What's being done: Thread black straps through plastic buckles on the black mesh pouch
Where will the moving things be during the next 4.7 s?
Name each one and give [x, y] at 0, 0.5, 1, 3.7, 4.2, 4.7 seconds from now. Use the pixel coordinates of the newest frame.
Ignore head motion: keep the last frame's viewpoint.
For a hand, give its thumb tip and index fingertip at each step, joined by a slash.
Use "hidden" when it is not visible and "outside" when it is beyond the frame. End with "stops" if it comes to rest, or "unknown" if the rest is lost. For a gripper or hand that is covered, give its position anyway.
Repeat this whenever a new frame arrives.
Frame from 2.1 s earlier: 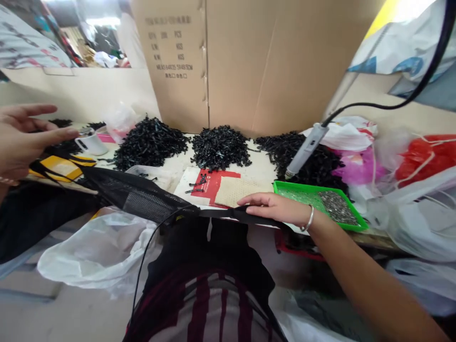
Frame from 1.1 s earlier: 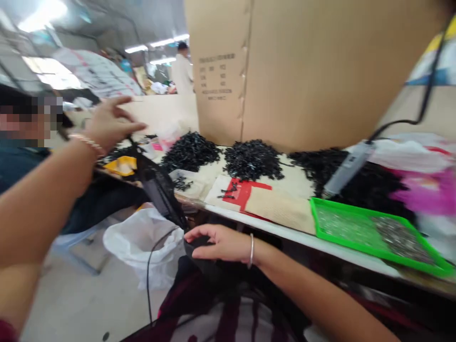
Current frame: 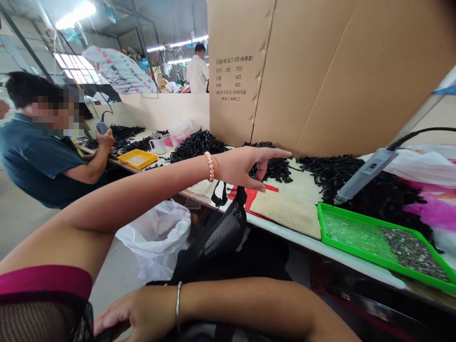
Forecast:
black mesh pouch with straps: [223, 234] [224, 241] [221, 233] [118, 217] [103, 221] [99, 218]
left hand: [263, 189]/[291, 155] [269, 200]/[296, 167] [264, 188]/[293, 164] [104, 146]/[95, 136] unknown
right hand: outside outside [144, 334]/[130, 321] [116, 260]/[121, 257] [151, 268]/[148, 254] [157, 249]/[159, 247]

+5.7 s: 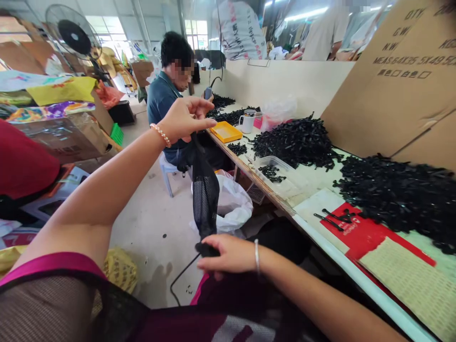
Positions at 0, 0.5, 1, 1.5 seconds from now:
black mesh pouch with straps: [204, 195] [216, 199] [211, 211] [201, 253]
left hand: [217, 126]/[213, 111] [230, 139]/[233, 123] [211, 186]/[214, 174] [206, 242]/[203, 236]
right hand: [198, 269]/[205, 263] [196, 273]/[202, 272] [228, 227]/[236, 231] [199, 244]/[204, 234]

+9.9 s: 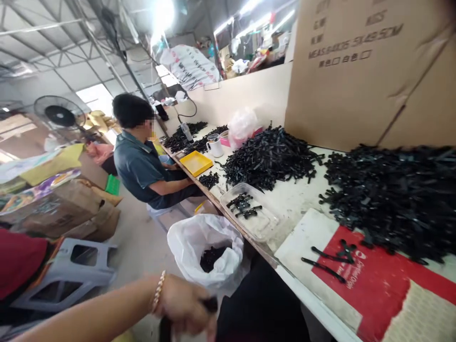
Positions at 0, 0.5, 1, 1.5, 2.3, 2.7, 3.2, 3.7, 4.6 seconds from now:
black mesh pouch with straps: hidden hidden outside [187, 303] hidden outside outside outside outside

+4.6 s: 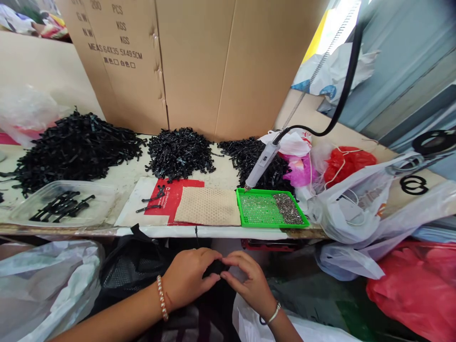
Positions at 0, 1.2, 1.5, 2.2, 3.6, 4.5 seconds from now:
black mesh pouch with straps: [132, 269] [134, 262] [132, 264] [128, 261] [163, 250] [150, 245]
left hand: [213, 276]/[221, 259] [214, 269]/[218, 255] [214, 263]/[216, 248] [206, 271]/[211, 258] [258, 262]/[250, 264] [260, 263]/[260, 261]
right hand: [224, 274]/[222, 266] [242, 288]/[236, 268] [221, 285]/[218, 260] [246, 275]/[244, 263] [267, 280]/[265, 263] [253, 281]/[256, 263]

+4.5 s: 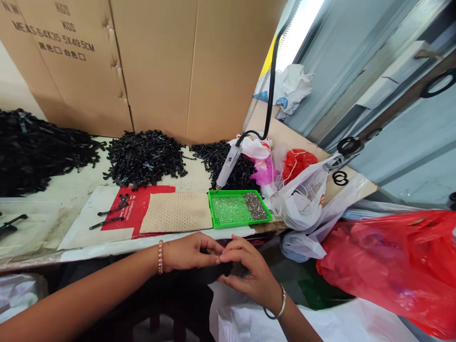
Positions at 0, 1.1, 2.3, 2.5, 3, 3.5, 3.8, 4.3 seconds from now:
black mesh pouch with straps: [103, 266] [94, 274] [85, 291] [82, 298] [81, 295] stops
left hand: [226, 262]/[228, 259] [221, 263]/[218, 267] [190, 274]/[197, 271] [182, 275]/[188, 274] [183, 301]/[199, 284] [190, 297]/[197, 280] [188, 299]/[201, 283] [188, 289]/[197, 276]
right hand: [221, 280]/[222, 262] [227, 272]/[219, 261] [262, 255]/[255, 238] [255, 297]/[231, 272] [213, 309]/[216, 307] [224, 288]/[227, 291] [240, 287]/[242, 290] [239, 322]/[228, 290]

